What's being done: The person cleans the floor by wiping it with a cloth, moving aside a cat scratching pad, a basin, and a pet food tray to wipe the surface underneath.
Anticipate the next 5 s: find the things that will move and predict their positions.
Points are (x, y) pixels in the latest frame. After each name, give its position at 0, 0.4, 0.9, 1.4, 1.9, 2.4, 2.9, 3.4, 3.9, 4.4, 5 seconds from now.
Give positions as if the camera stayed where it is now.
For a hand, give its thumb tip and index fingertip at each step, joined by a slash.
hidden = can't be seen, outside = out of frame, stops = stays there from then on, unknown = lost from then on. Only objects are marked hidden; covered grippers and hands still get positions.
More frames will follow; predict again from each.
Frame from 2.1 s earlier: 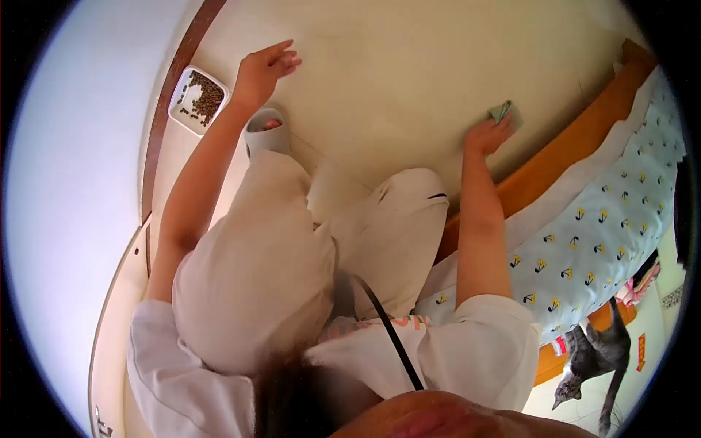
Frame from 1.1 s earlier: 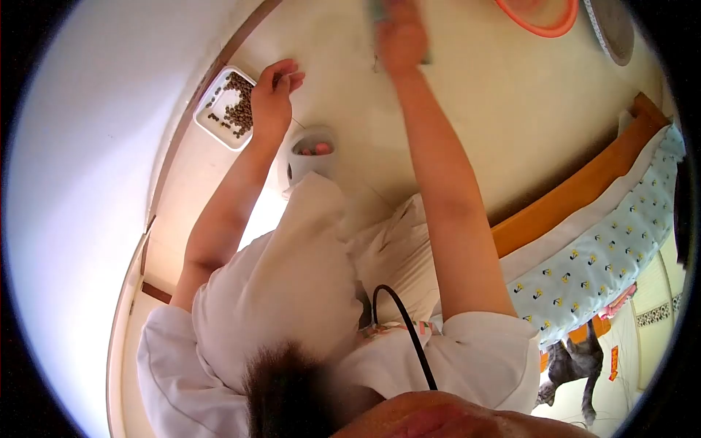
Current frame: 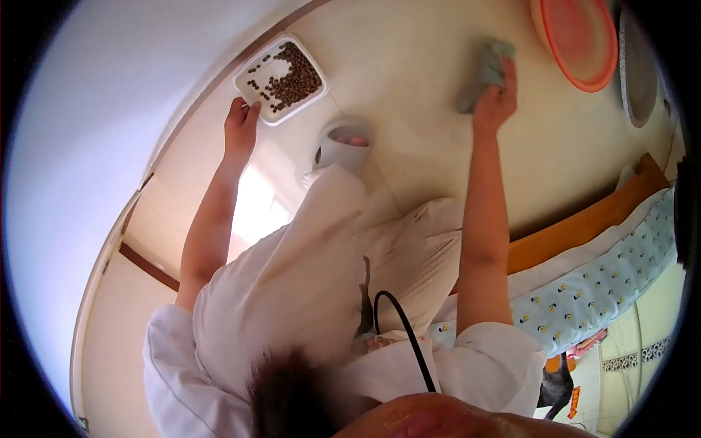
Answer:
green cleaning cloth: (489, 72) (312, 55) (420, 27) (232, 113) (459, 4) (427, 107) (546, 116) (437, 175) (581, 56) (394, 164) (387, 170)
white pet food tray with kibble: (282, 80) (208, 148) (190, 171) (192, 165) (204, 169) (210, 172) (211, 162) (205, 142) (206, 147) stops
left hand: (258, 104)/(256, 106) (205, 181)/(207, 181) (198, 198)/(199, 201) (200, 195)/(201, 196) (195, 208)/(195, 208) (186, 217)/(184, 214) (186, 216)/(186, 219) (204, 197)/(204, 209) (204, 218)/(190, 201) (213, 209)/(185, 194) (213, 206)/(184, 193)
right hand: (497, 82)/(503, 58) (311, 64)/(298, 51) (434, 27)/(442, 3) (235, 129)/(222, 126) outside (433, 127)/(438, 97) (553, 123)/(562, 117) (434, 188)/(456, 173) (598, 57)/(605, 50) (411, 181)/(386, 176) (400, 175)/(374, 181)

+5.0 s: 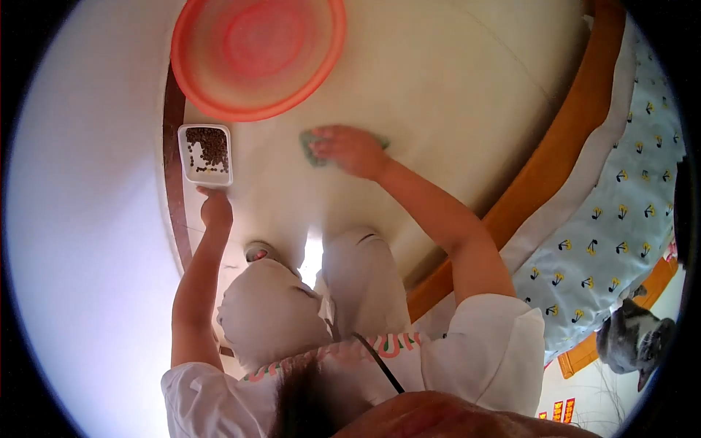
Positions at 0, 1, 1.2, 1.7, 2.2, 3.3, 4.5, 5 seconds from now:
green cleaning cloth: (326, 146) (347, 153) (302, 191) (305, 189) (250, 236) (368, 268) (310, 245) (397, 271)
white pet food tray with kibble: (206, 154) (206, 154) (206, 154) (206, 154) (206, 154) (206, 154) (206, 154) (222, 156)
left hand: (219, 202)/(198, 188) (221, 191)/(200, 180) (220, 188)/(200, 176) (213, 196)/(203, 178) (216, 181)/(212, 169) (234, 179)/(216, 167) (232, 178)/(217, 167) (234, 187)/(219, 175)
right hand: (338, 150)/(317, 153) (358, 162)/(347, 148) (311, 195)/(293, 189) (317, 193)/(297, 185) (255, 239)/(244, 237) (370, 272)/(377, 267) (309, 249)/(310, 243) (400, 275)/(410, 272)

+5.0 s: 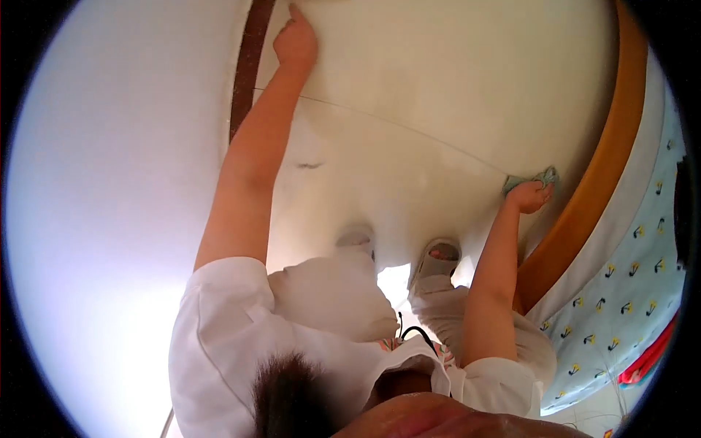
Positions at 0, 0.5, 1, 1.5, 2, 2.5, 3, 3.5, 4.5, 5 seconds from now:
green cleaning cloth: (533, 181) (458, 87) (458, 86) (458, 86) (458, 86) (460, 86) (304, 139) (347, 134) (285, 153) (259, 229)
white pet food tray with kibble: outside outside outside outside outside hidden hidden hidden (288, 8) (288, 8)
left hand: (306, 30)/(289, 7) outside/(303, 2) (320, 1)/(321, 11) outside/(308, 8) outside/(308, 3) (279, 115)/(288, 106) (253, 178)/(254, 172) (262, 194)/(261, 190) (269, 246)/(269, 244) (273, 267)/(274, 264)
right hand: (542, 182)/(549, 180) (454, 102)/(456, 77) (448, 103)/(457, 78) (449, 102)/(457, 77) (448, 104)/(456, 76) (452, 100)/(462, 78) (309, 151)/(301, 144) (348, 151)/(337, 127) (284, 151)/(268, 142) (269, 228)/(257, 232)

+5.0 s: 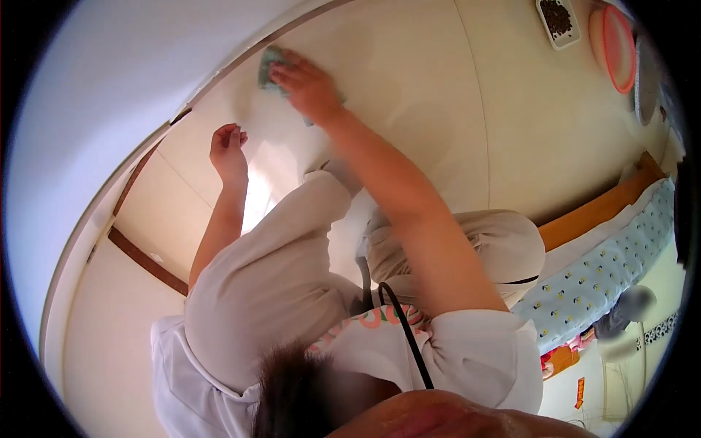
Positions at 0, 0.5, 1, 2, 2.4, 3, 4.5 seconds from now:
green cleaning cloth: (280, 72) (261, 86) (277, 99) (357, 75) (401, 37) (455, 54) (518, 182)
left hand: (236, 130)/(237, 126) (233, 129)/(235, 123) (255, 121)/(237, 105) (213, 124)/(215, 118) (209, 159)/(217, 167) (208, 168)/(211, 162) (190, 166)/(189, 146)
right hand: (292, 81)/(276, 74) (271, 102)/(256, 94) (288, 73)/(262, 71) (364, 57)/(353, 64) (412, 35)/(419, 19) (460, 43)/(448, 18) (526, 186)/(540, 186)

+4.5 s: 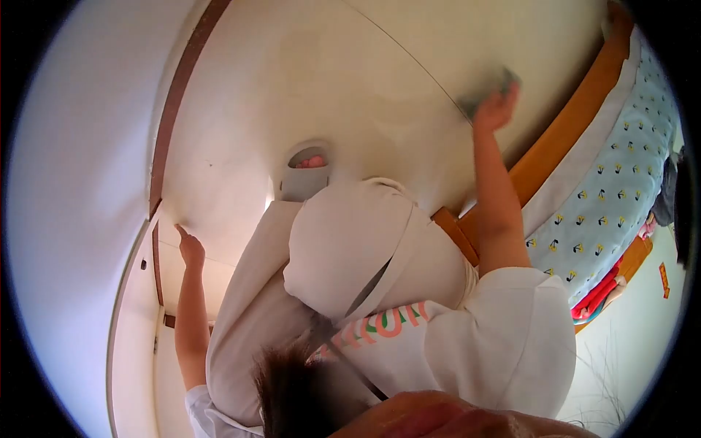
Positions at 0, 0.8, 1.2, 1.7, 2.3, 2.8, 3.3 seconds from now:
green cleaning cloth: (490, 93) (488, 159) (425, 68) (471, 182) (466, 180) (290, 94) (439, 187)
left hand: (192, 238)/(183, 223) (193, 243)/(193, 242) (171, 270)/(172, 273) (126, 327)/(132, 335) (189, 229)/(183, 225) (201, 212)/(195, 212) (203, 214)/(201, 218)
right hand: (500, 92)/(515, 84) (497, 156)/(506, 153) (422, 81)/(418, 67) (471, 184)/(481, 183) (472, 179)/(482, 176) (297, 109)/(282, 95) (440, 185)/(455, 178)

